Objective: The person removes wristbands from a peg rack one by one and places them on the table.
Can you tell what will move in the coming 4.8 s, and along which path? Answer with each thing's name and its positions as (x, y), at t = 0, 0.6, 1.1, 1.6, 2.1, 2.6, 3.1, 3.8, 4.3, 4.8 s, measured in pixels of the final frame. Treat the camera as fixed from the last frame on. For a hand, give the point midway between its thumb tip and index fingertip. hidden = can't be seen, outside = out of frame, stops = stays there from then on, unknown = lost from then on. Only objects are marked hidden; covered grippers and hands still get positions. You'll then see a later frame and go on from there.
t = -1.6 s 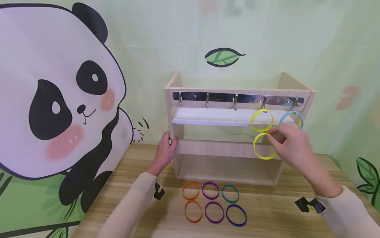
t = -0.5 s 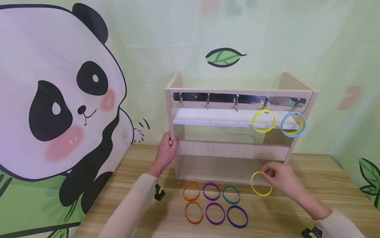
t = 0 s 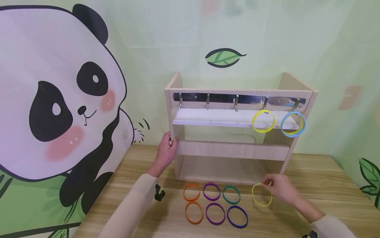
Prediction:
yellow wristband: (262, 194) (259, 199) (256, 198) (254, 197) (255, 200) stops
right hand: (254, 180) (250, 185) (246, 184) (245, 182) (246, 179) (248, 173) (251, 161) (260, 137) (263, 119) (262, 114)

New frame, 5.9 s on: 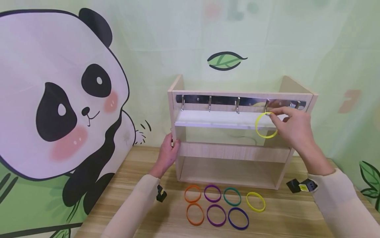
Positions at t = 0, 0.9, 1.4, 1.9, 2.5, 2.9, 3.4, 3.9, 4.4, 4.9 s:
yellow wristband: (267, 125) (268, 143) (266, 162) (265, 174) (264, 191) (264, 201) (264, 213) (263, 222) stops
right hand: (263, 114) (262, 131) (259, 149) (257, 162) (257, 177) (256, 185) (254, 195) (252, 204) stops

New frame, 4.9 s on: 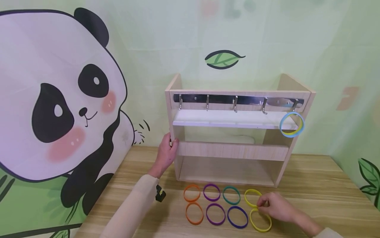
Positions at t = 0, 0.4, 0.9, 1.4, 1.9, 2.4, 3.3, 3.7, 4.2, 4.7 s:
right hand: (249, 202) (251, 196) (258, 182) (268, 164) (284, 146) (294, 130) (287, 114) stops

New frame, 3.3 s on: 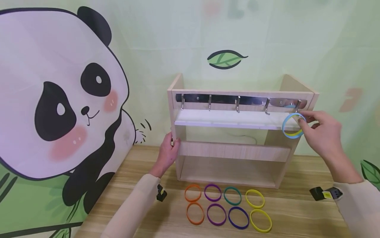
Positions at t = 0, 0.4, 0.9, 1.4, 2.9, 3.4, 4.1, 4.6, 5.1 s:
light blue wristband: (294, 126) (294, 126) (293, 126) (297, 128) (292, 156) (286, 169) (282, 186) (280, 194) (280, 201)
right hand: (289, 115) (289, 115) (290, 115) (292, 115) (284, 142) (278, 155) (272, 171) (271, 179) (270, 185)

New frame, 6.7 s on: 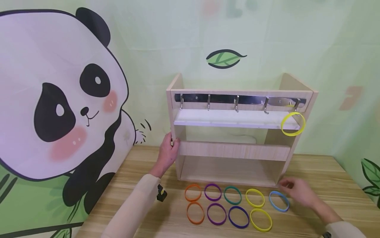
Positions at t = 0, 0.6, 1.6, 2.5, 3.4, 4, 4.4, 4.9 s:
yellow wristband: (293, 124) (293, 124) (293, 124) (293, 124) (293, 123) (296, 124) (298, 130) (294, 148)
right hand: (270, 181) (277, 172) (296, 152) (300, 124) (290, 117) (294, 113) (294, 118) (288, 137)

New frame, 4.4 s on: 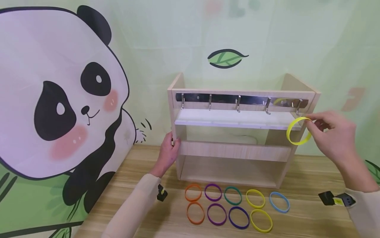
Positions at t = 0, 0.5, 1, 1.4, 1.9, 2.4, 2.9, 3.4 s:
yellow wristband: (299, 131) (295, 149) (289, 162) (284, 178) (285, 206) (290, 218) (290, 224) (289, 224)
right hand: (296, 119) (289, 137) (283, 151) (276, 166) (275, 190) (278, 202) (279, 208) (278, 208)

